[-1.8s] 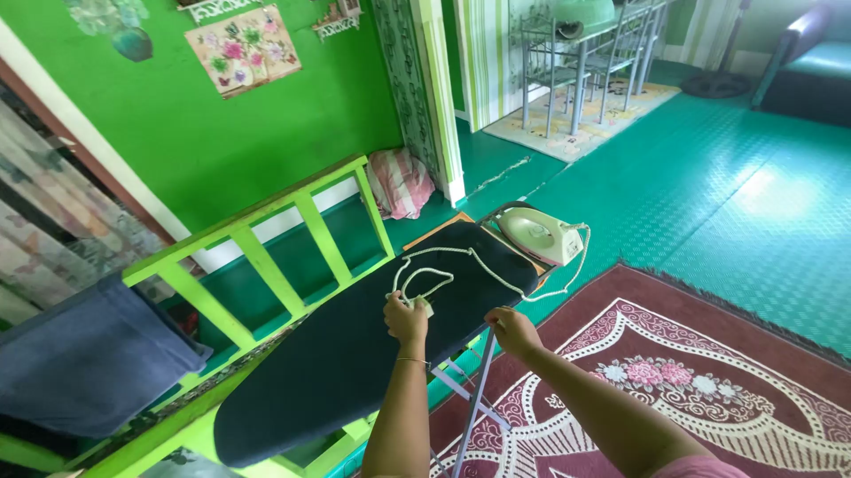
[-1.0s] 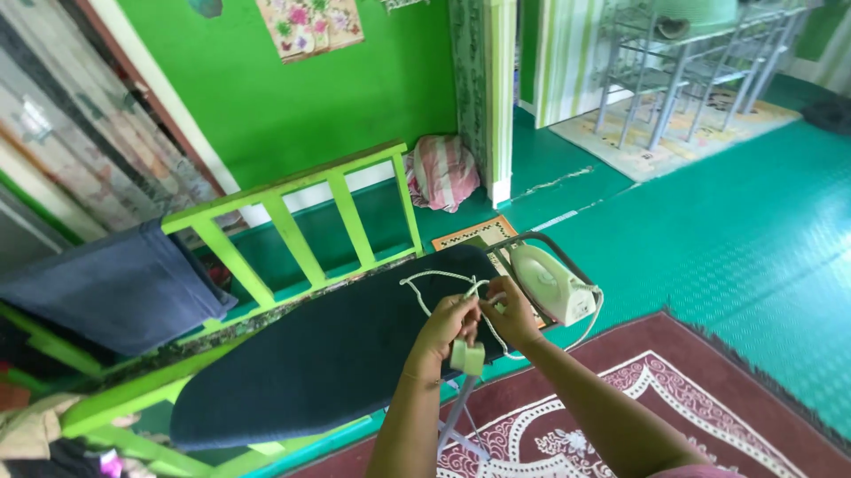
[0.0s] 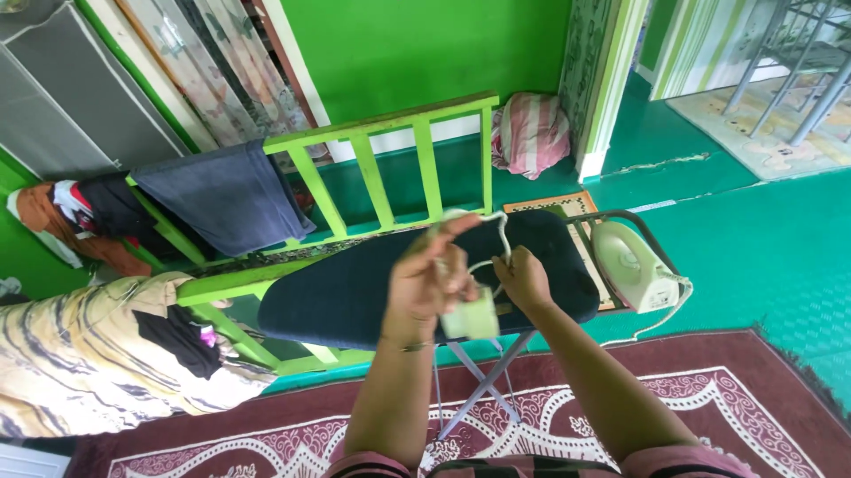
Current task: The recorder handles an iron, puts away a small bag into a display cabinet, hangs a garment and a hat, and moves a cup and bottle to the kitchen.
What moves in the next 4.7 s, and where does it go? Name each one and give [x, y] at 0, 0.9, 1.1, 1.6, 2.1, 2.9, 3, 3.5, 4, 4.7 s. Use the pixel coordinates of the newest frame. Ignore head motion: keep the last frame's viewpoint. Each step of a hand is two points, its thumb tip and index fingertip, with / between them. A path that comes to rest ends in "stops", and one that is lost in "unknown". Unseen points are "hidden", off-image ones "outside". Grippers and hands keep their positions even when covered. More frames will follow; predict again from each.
white and pink clothes iron with cord: [634, 270] [634, 270] [634, 270] [634, 270] [634, 270] [634, 270] [634, 270] [624, 271] [625, 276] [551, 253]
left hand: [434, 240]/[476, 219] [413, 210]/[453, 204] [511, 237]/[527, 236] [540, 236]/[531, 268] [501, 190]/[492, 213] [513, 280]/[514, 289] [511, 269]/[504, 283] [434, 218]/[442, 238] [458, 251]/[443, 250] [569, 245]/[563, 236]
right hand: [493, 258]/[507, 265] [520, 261]/[525, 275] [513, 281]/[509, 272] [550, 258]/[538, 239] [531, 326]/[512, 291] [592, 272]/[589, 268] [588, 285]/[583, 268] [631, 259]/[645, 239] [623, 274]/[647, 266] [573, 287]/[581, 267]

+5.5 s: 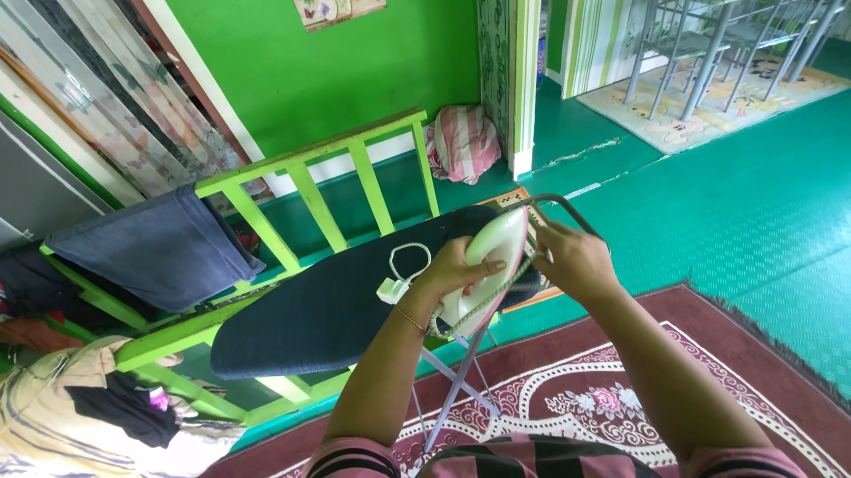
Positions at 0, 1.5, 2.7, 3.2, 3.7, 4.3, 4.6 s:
white and pink clothes iron with cord: [487, 270] [429, 228] [406, 240] [469, 311] [499, 311] [449, 251] [410, 223]
left hand: [501, 265]/[490, 257] [421, 225]/[416, 221] [424, 259]/[422, 238] [459, 344]/[475, 321] [475, 354]/[479, 324] [447, 296]/[442, 276] [417, 254]/[410, 226]
right hand: [537, 260]/[545, 255] [515, 300]/[513, 294] [494, 310]/[511, 307] [501, 255]/[509, 243] [492, 273]/[496, 275] [502, 262]/[482, 255] [493, 334]/[495, 342]

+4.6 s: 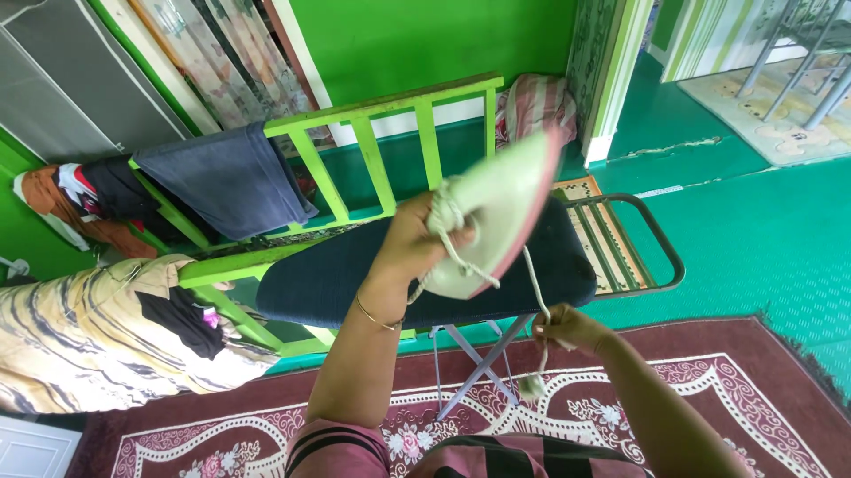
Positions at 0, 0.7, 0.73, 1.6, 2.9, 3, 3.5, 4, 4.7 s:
white and pink clothes iron with cord: [487, 219] [432, 191] [433, 196] [540, 332] [506, 271] [499, 263] [448, 267] [302, 286] [126, 338]
left hand: [476, 239]/[474, 207] [431, 205]/[418, 186] [434, 212]/[424, 191] [521, 340]/[526, 340] [488, 290]/[481, 266] [482, 288]/[473, 265] [430, 288]/[425, 274] [313, 336]/[280, 285] [145, 366]/[107, 351]
right hand: [534, 330]/[535, 339] [509, 339]/[507, 335] [511, 340]/[508, 336] [541, 254]/[542, 245] [508, 325]/[501, 321] [510, 314]/[501, 315] [459, 329]/[455, 301] [338, 327]/[341, 305] [184, 362]/[197, 351]

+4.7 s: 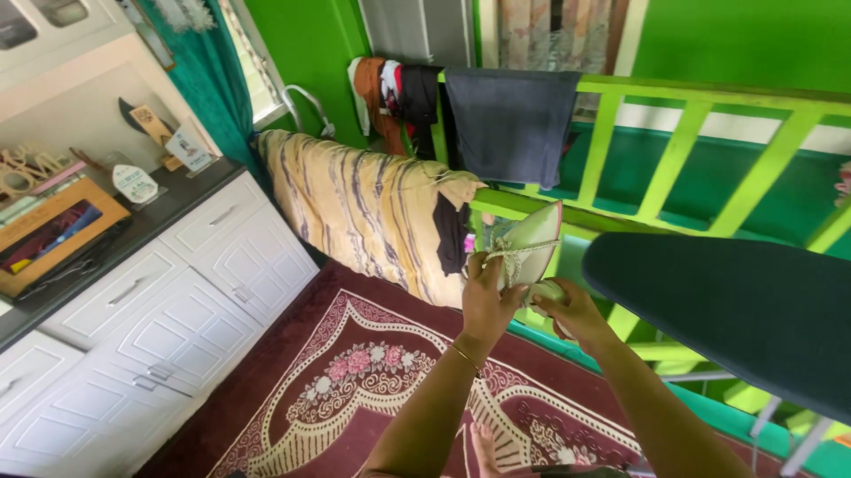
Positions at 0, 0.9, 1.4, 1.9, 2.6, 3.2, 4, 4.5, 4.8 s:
white and pink clothes iron with cord: [523, 252] [356, 192] [300, 179] [256, 213] [152, 290] [67, 249] [125, 319] [138, 323] [119, 330]
left hand: [524, 288]/[504, 256] [366, 216]/[348, 197] [302, 207]/[289, 185] [259, 239]/[247, 217] [151, 323]/[143, 306] [15, 302]/outside [94, 359]/[98, 334] [133, 355]/[135, 340] [114, 352]/[121, 342]
right hand: [535, 298]/[537, 290] [380, 234]/[391, 224] [325, 228]/[336, 216] [295, 263]/[305, 252] [163, 323]/[179, 309] [122, 230]/[130, 230] [115, 292]/[126, 295] [118, 297]/[127, 302] [98, 300]/[107, 306]

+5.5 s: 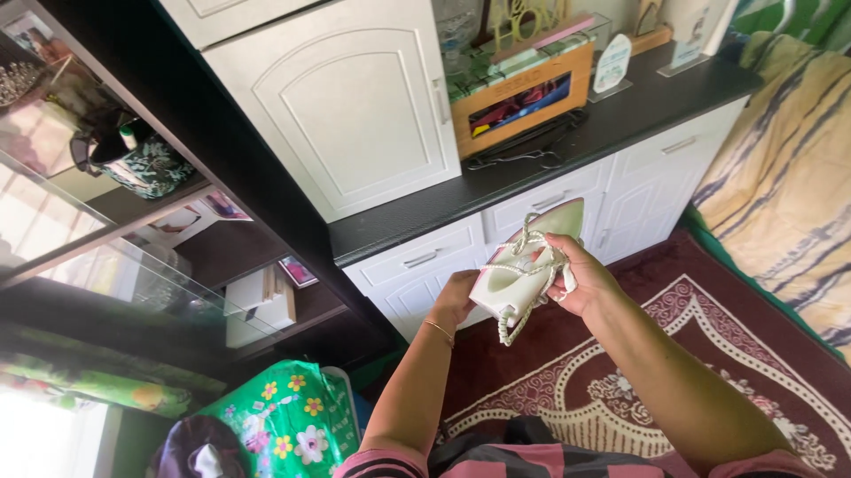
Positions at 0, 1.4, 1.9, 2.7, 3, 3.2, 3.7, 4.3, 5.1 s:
white and pink clothes iron with cord: [527, 263] [338, 289] [275, 285] [205, 231] [213, 239] [222, 242] [219, 244] [205, 238] [202, 232]
left hand: [487, 274]/[494, 274] [338, 301]/[352, 287] [289, 300]/[290, 286] [215, 250]/[228, 244] [211, 256]/[224, 250] [219, 253]/[223, 249] [225, 260]/[214, 252] [228, 259]/[201, 258] [206, 269]/[218, 285]
right hand: [550, 233]/[543, 240] [345, 274]/[351, 284] [275, 273]/[288, 283] [228, 246]/[222, 233] [245, 258]/[238, 244] [256, 263]/[254, 246] [260, 266]/[257, 248] [246, 258]/[237, 240] [249, 266]/[248, 263]

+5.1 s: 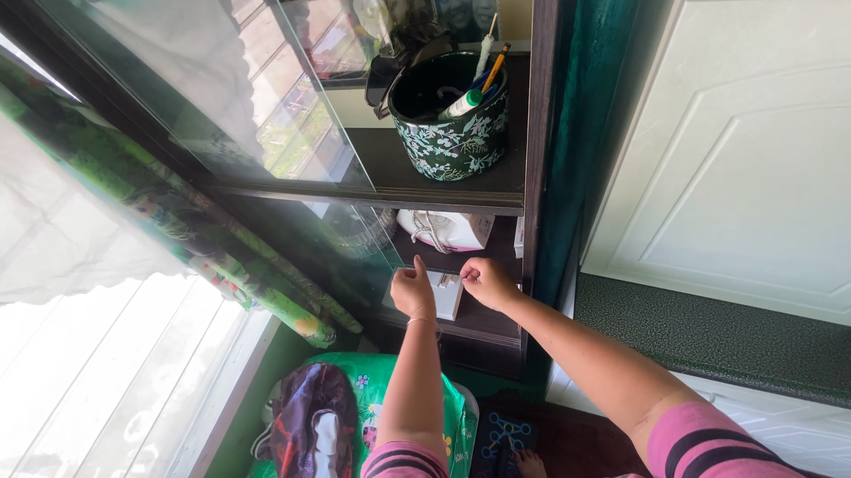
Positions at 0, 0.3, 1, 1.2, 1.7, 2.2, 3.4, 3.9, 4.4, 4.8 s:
sliding glass cabinet door: [343, 259] [352, 262] [380, 269] [403, 272] [436, 265] [451, 266] stops
purple and white cloth bundle: [314, 422] [314, 422] [314, 422] [314, 422] [314, 422] [314, 422] [314, 422] [323, 444] [419, 355] [535, 332]
left hand: [416, 256]/[418, 277] [405, 261]/[407, 274] [428, 267]/[431, 277] [467, 275]/[469, 282] [464, 284]/[475, 273] [385, 274]/[365, 266] [450, 323]/[442, 315] [359, 444]/[348, 435] [374, 353]/[376, 349] [537, 346]/[540, 342]
right hand: [463, 281]/[462, 275] [475, 300]/[475, 296] [483, 303]/[481, 295] [477, 291]/[476, 287] [459, 289]/[459, 287] [464, 304]/[463, 301] [426, 328]/[425, 323] [412, 379]/[410, 375] [444, 363]/[442, 349] [550, 403]/[573, 351]

